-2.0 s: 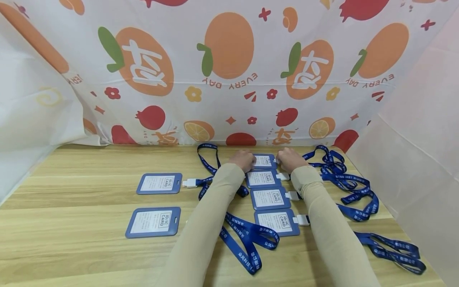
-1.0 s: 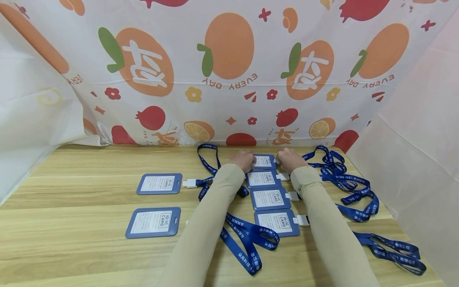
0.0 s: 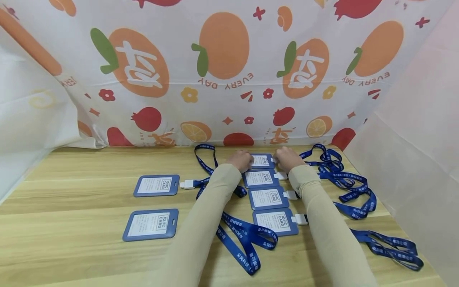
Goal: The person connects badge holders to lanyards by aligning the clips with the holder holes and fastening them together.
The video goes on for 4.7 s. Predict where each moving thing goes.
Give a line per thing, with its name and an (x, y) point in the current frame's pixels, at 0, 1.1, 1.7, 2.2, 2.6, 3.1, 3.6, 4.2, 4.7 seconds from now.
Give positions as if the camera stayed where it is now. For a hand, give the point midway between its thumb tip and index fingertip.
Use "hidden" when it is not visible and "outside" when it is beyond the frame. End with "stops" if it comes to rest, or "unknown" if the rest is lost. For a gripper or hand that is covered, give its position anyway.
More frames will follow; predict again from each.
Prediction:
left hand: (240, 166) (242, 157) (236, 158) (228, 161) (223, 163) (214, 170) (201, 178) (187, 187) (173, 198)
right hand: (264, 161) (264, 160) (260, 157) (260, 159) (259, 161) (257, 165) (251, 171) (241, 175) (228, 182)

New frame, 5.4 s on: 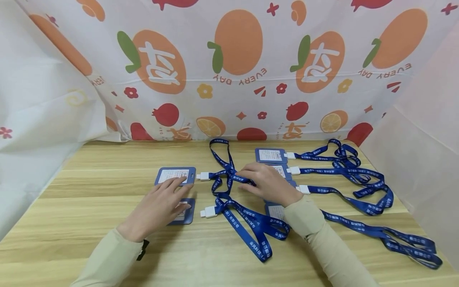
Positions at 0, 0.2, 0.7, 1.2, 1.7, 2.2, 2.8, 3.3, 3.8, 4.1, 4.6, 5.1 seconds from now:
blue lanyard with white clip: (252, 222) (252, 222) (252, 222) (252, 222) (249, 227) (245, 229) (244, 230) stops
left hand: (179, 196) (179, 199) (179, 203) (174, 212) (170, 215) stops
right hand: (225, 182) (219, 186) (205, 197) (198, 208) (193, 215) (193, 215) (193, 215) (191, 212) stops

